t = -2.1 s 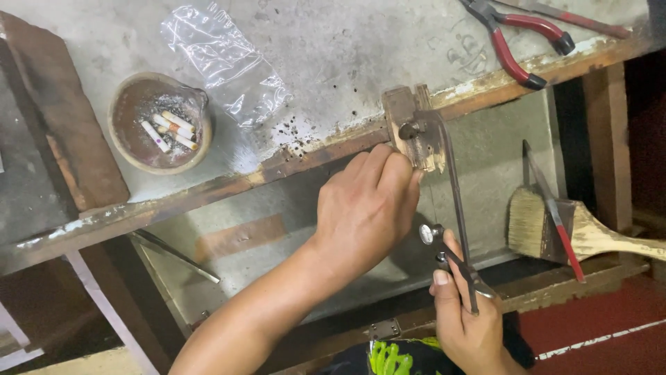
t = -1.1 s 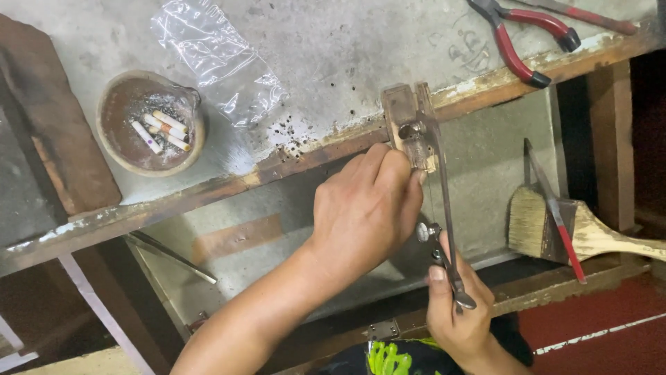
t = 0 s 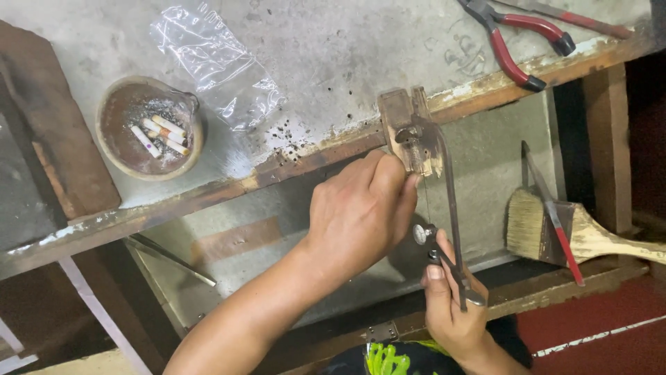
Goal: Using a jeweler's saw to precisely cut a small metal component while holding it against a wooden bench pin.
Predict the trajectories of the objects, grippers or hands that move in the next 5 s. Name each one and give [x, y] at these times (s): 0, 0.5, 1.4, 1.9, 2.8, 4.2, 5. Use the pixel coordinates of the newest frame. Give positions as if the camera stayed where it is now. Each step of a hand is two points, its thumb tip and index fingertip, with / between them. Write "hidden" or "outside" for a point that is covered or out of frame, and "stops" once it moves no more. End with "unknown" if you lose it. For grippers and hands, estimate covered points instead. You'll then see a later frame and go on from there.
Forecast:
jeweler's saw with black handle: [451, 217] [456, 222] [451, 219] [452, 220] [451, 218] [453, 205] [451, 188]
right hand: [435, 272]/[442, 236] [437, 278]/[440, 244] [437, 276]/[441, 240] [438, 276]/[443, 241] [437, 275]/[442, 238] [442, 269]/[445, 228] [439, 256]/[444, 213]

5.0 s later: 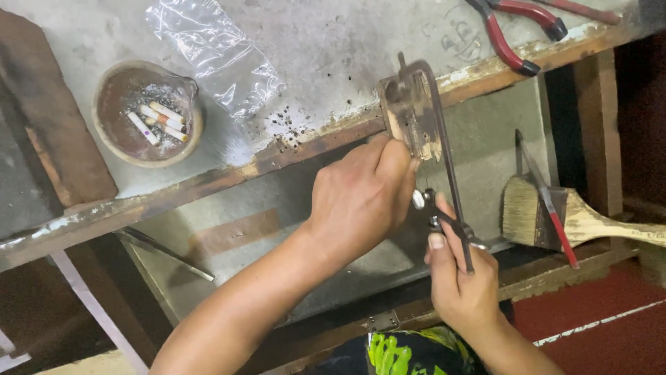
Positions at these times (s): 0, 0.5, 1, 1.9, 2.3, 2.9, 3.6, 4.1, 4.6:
jeweler's saw with black handle: [448, 175] [449, 171] [453, 199] [452, 199] [453, 202] [449, 177] [445, 172] [450, 160] [455, 189]
right hand: [438, 242]/[442, 200] [440, 240]/[444, 198] [444, 262]/[447, 222] [440, 263]/[444, 223] [441, 265]/[444, 225] [438, 246]/[443, 203] [434, 238]/[440, 197] [437, 233]/[441, 191] [439, 257]/[444, 215]

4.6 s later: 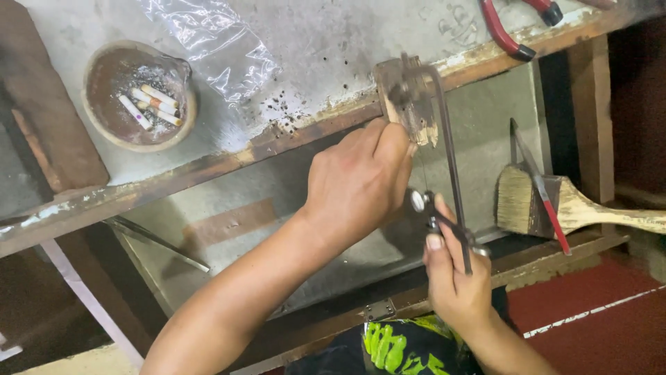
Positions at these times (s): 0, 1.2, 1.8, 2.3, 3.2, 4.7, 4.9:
jeweler's saw with black handle: [451, 177] [444, 149] [454, 192] [445, 164] [444, 148] [441, 151] [447, 184]
left hand: [401, 144]/[385, 162] [395, 160]/[420, 138] [388, 166]/[425, 142] [402, 163]/[422, 145] [400, 160]/[423, 143] [394, 148]/[410, 138] [388, 159]/[408, 146]
right hand: [435, 245]/[440, 203] [434, 221]/[437, 183] [440, 253]/[443, 215] [434, 227]/[439, 187] [433, 217]/[437, 178] [432, 217]/[435, 178] [437, 247]/[442, 207]

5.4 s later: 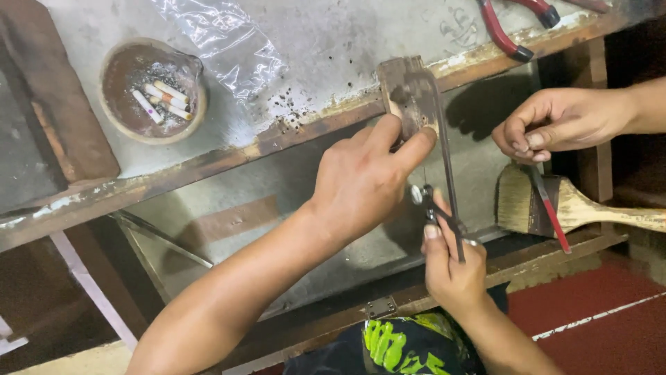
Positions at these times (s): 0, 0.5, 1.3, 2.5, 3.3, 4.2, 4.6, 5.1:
jeweler's saw with black handle: [445, 172] [441, 140] [443, 156] [447, 150] [511, 191] [537, 201] [521, 204] [443, 229]
small thin metal rod: hidden hidden hidden hidden hidden hidden [450, 125] [388, 183]
left hand: [400, 160]/[424, 141] [395, 153]/[421, 132] [397, 160]/[420, 141] [396, 146]/[417, 130] [407, 138]/[401, 146] [424, 129]/[419, 136] [430, 122]/[420, 129] [411, 202]/[407, 190]
right hand: [434, 234]/[438, 197] [432, 209]/[434, 170] [434, 223]/[438, 182] [436, 216]/[436, 176] [470, 259]/[479, 219] [484, 267]/[491, 227] [491, 270]/[499, 230] [499, 283]/[502, 244]

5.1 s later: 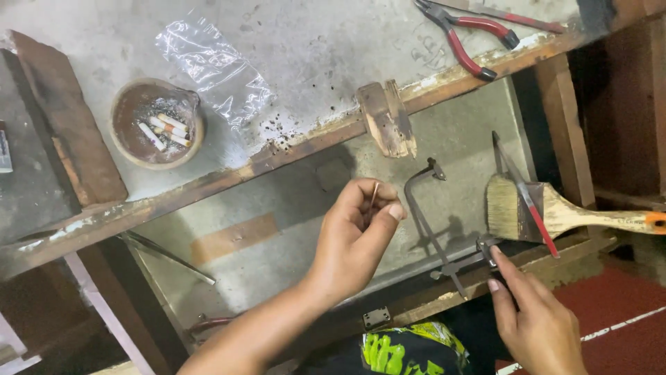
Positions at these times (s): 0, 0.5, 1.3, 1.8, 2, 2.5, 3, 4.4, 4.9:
small thin metal rod: [375, 194] [381, 214] [380, 229] [353, 225] [353, 222] [350, 224] [354, 226] [460, 249] [477, 268]
left hand: [396, 210]/[392, 199] [405, 230]/[396, 216] [410, 256]/[399, 232] [371, 251]/[365, 233] [370, 247]/[367, 231] [367, 243]/[361, 234] [367, 244]/[363, 236] [460, 252]/[461, 241] [465, 260]/[472, 258]
right hand: [494, 288]/[495, 250] [501, 280]/[504, 245] [463, 205]/[459, 186] [442, 151]/[435, 136] [434, 150]/[441, 145] [479, 138]/[483, 143] [562, 122]/[557, 127] [512, 190]/[503, 200] [500, 206]/[485, 225]

